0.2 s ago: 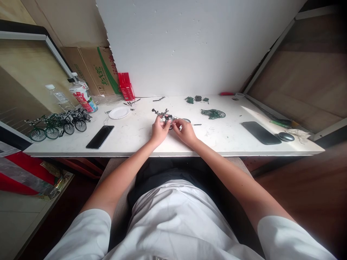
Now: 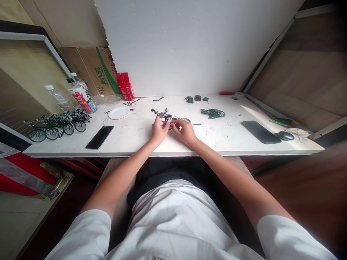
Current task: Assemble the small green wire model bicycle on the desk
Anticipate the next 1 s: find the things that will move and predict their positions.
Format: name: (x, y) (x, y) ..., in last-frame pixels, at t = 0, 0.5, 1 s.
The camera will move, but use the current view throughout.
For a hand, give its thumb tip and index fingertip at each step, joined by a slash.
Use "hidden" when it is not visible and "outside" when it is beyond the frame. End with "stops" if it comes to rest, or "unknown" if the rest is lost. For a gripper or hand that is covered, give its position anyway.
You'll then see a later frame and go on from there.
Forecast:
right hand: (172, 125)/(171, 126) (172, 123)/(171, 125) (175, 133)/(174, 135)

